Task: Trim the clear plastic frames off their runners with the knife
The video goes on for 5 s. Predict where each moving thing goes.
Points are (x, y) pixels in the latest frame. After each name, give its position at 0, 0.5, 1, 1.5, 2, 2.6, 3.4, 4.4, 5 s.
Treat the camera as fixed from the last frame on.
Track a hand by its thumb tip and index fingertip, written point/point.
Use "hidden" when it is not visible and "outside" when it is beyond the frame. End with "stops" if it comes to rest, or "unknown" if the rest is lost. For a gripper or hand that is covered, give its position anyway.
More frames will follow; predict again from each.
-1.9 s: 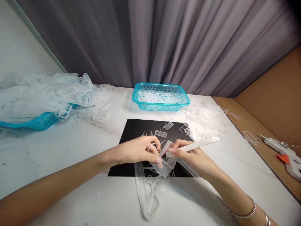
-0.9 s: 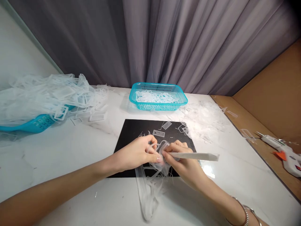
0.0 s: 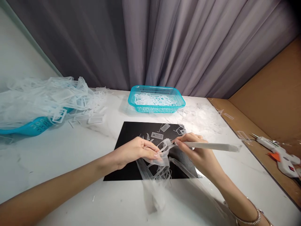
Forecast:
white-handled craft knife: (206, 146) (212, 146) (226, 131) (193, 149) (191, 150) (193, 157) (212, 137) (192, 141) (193, 137)
clear plastic runner strip with frames: (157, 171) (157, 171) (156, 172) (156, 174) (156, 175) (157, 175) (156, 173) (154, 177) (154, 175)
left hand: (161, 157)/(164, 157) (157, 160)/(159, 161) (153, 156)/(155, 156) (159, 158)/(156, 159) (160, 157)/(160, 164) (160, 156)/(161, 164) (152, 154)/(151, 161) (166, 166)/(170, 163) (161, 160)/(163, 167)
right hand: (178, 142)/(178, 148) (190, 132)/(192, 141) (201, 125)/(202, 132) (169, 149)/(172, 158) (166, 150)/(174, 160) (165, 154)/(167, 163) (190, 130)/(190, 137) (175, 141)/(182, 148) (178, 136)/(181, 140)

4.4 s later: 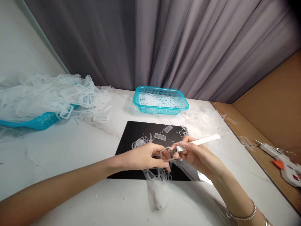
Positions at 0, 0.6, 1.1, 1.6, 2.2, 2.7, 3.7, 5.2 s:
white-handled craft knife: (198, 143) (197, 139) (193, 144) (189, 146) (190, 148) (195, 146) (190, 148) (193, 151)
small clear plastic frame: hidden (168, 147) (166, 147) (160, 148) (158, 149) (162, 147) (158, 147) (162, 147)
left hand: (171, 166)/(174, 163) (165, 160)/(167, 167) (166, 156)/(169, 164) (167, 156)/(167, 167) (169, 164)/(168, 172) (167, 158)/(163, 164) (168, 163)/(163, 164) (166, 162)/(161, 163)
right hand: (181, 142)/(187, 149) (183, 137)/(186, 141) (181, 144)/(186, 151) (177, 146)/(184, 153) (174, 151)/(181, 156) (175, 146)/(181, 154) (171, 150)/(177, 157) (173, 152)/(176, 159)

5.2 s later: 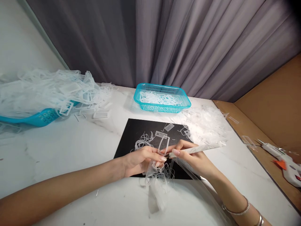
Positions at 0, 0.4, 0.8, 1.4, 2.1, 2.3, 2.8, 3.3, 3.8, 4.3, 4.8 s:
white-handled craft knife: (195, 149) (196, 151) (199, 156) (203, 177) (200, 146) (200, 144) (208, 167) (202, 162) (205, 164) (205, 153) (195, 151)
clear plastic runner strip with frames: (157, 178) (157, 178) (157, 178) (156, 178) (158, 174) (157, 172) (158, 177) (157, 177) (158, 177) (156, 177) (155, 177)
small clear plastic frame: (164, 145) (165, 146) (165, 145) (164, 145) (171, 144) (163, 141) (166, 141) (166, 145) (166, 145) (165, 136) (163, 143)
left hand: (167, 160)/(162, 161) (167, 161)/(162, 161) (167, 161)/(161, 164) (166, 161)/(158, 163) (168, 147)/(169, 168) (164, 141)/(168, 158) (166, 143)/(170, 154) (168, 144)/(171, 158) (166, 145)/(168, 153) (163, 143)/(163, 151) (166, 147)/(163, 157)
right hand: (174, 151)/(178, 157) (174, 151)/(178, 158) (171, 154)/(174, 161) (171, 154)/(169, 162) (178, 147)/(182, 155) (178, 141)/(181, 149) (174, 154)/(172, 160) (170, 156)/(168, 160) (171, 157)/(172, 166) (175, 149)/(179, 159) (174, 153)/(179, 160)

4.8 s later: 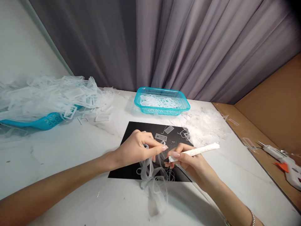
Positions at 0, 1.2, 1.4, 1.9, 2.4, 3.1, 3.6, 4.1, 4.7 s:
white-handled craft knife: (193, 153) (196, 160) (195, 159) (196, 158) (208, 157) (207, 148) (217, 162) (215, 155) (214, 149)
clear plastic runner strip with frames: (154, 178) (155, 178) (155, 178) (155, 174) (153, 172) (157, 172) stops
small clear plastic frame: (163, 145) (162, 144) (162, 142) (160, 137) (158, 134) (167, 143) (167, 143) (166, 145) (154, 137)
left hand: (165, 148)/(163, 159) (161, 143)/(155, 154) (161, 141)/(155, 153) (160, 136)/(156, 146) (159, 125)/(158, 142) (166, 137)/(170, 154) (165, 140)/(164, 149) (162, 139)/(161, 158) (159, 134)/(159, 146)
right hand: (173, 154)/(178, 161) (166, 152)/(171, 165) (166, 153)/(171, 165) (165, 157)/(172, 169) (174, 153)/(175, 161) (182, 142)/(185, 151) (183, 149)/(183, 156) (182, 146)/(185, 156) (186, 141)/(189, 150)

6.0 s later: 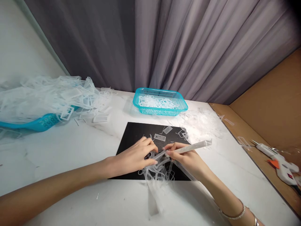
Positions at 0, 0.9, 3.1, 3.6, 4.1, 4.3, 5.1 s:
clear plastic runner strip with frames: (155, 173) (158, 171) (162, 165) (164, 162) (164, 168) (164, 171) (163, 170)
left hand: (157, 161)/(157, 157) (165, 154)/(159, 154) unknown
right hand: (168, 152)/(171, 158) (175, 149)/(179, 153) (171, 147)/(177, 150) (171, 145)/(179, 149) (171, 149)/(178, 154) stops

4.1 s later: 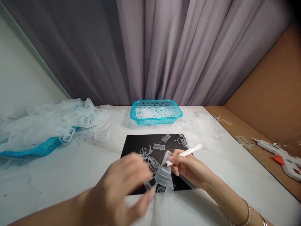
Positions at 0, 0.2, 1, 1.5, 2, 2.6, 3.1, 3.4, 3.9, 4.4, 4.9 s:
white-handled craft knife: (184, 154) (185, 155) (187, 154) (189, 155) (194, 161) (197, 165) (194, 166) (200, 154) (209, 141) (203, 152) (196, 158)
clear plastic runner strip with frames: (163, 179) (163, 182) (163, 182) (163, 182) (164, 182) (164, 181) (163, 182) (160, 180) (158, 182) (158, 188) (157, 189)
left hand: (149, 184)/(151, 173) (162, 169)/(163, 166) (163, 166)/(164, 172) (162, 165)/(163, 171) (161, 166)/(162, 172) (161, 163)/(162, 169) (161, 162)/(164, 167) (159, 158)/(159, 164) (155, 155)/(151, 163) (164, 161)/(162, 167) (167, 168)/(165, 175)
right hand: (169, 159)/(176, 163) (170, 159)/(176, 163) (171, 158)/(177, 162) (170, 158)/(176, 165) (169, 161)/(173, 170) (171, 158)/(173, 167) (169, 161)/(169, 168) (176, 153)/(176, 160) (184, 145)/(187, 152) (177, 154)/(183, 164) (172, 163)/(176, 171)

